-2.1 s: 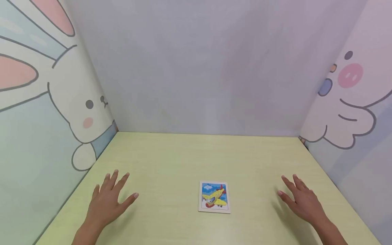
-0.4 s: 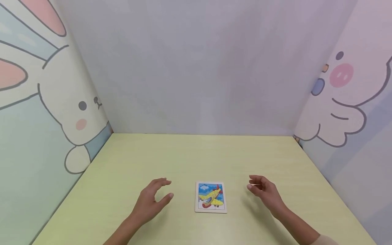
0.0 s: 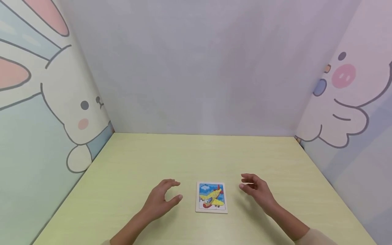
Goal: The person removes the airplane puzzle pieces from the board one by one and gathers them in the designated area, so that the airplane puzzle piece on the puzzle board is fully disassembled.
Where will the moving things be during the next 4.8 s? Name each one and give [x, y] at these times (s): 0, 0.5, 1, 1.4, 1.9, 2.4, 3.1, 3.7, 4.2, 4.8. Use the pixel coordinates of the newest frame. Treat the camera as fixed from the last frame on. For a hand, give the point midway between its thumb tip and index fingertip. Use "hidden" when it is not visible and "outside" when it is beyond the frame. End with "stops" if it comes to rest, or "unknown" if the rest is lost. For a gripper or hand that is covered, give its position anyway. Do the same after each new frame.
left hand: [180, 193] [188, 195] [199, 201] [205, 207] [210, 210] [209, 215] stops
right hand: [242, 183] [235, 183] [229, 187] [222, 185] [212, 184] [208, 185] [203, 190] stops

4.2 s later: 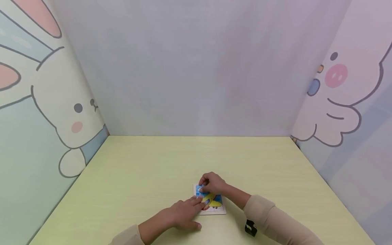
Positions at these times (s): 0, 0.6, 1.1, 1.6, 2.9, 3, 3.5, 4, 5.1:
blue puzzle piece with white cloud: [200, 189] [199, 188] [199, 188] [199, 188] [206, 186] [207, 183] [213, 178] [219, 175] [221, 165]
right hand: [200, 191] [200, 191] [200, 190] [199, 190] [206, 186] [208, 184] [215, 178] [221, 174] [222, 164]

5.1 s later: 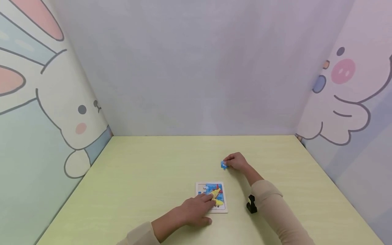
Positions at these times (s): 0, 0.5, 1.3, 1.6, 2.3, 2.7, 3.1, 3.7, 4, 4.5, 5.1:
right hand: [226, 164] [226, 163] [230, 161] [228, 159] [222, 162] [218, 168] [214, 176] [211, 187] stops

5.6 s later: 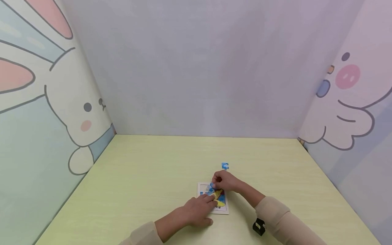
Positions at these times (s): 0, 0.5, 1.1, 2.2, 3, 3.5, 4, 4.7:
blue sky puzzle piece: [213, 186] [212, 184] [214, 183] [231, 178] [241, 172] [243, 165] stops
left hand: [216, 217] [216, 217] [216, 216] [226, 217] [226, 218] [227, 221] stops
right hand: [213, 188] [215, 186] [216, 184] [234, 178] [244, 171] [246, 165] stops

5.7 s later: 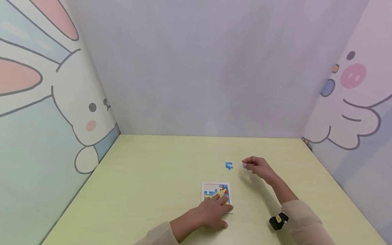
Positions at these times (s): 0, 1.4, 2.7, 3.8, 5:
puzzle piece with red airplane tail: [224, 189] [224, 188] [225, 187] [231, 181] [250, 174]
right hand: [245, 165] [224, 190] [225, 189] [232, 182] [252, 175]

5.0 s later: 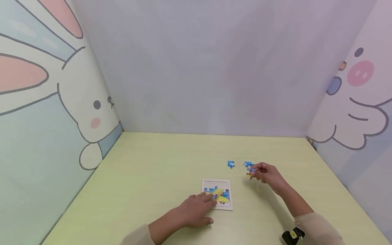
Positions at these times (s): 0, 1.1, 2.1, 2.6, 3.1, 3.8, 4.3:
puzzle piece with red airplane tail: [252, 173] [263, 164] stops
right hand: [254, 174] [267, 165] [270, 165] [269, 164] [266, 164] [254, 171] [246, 176]

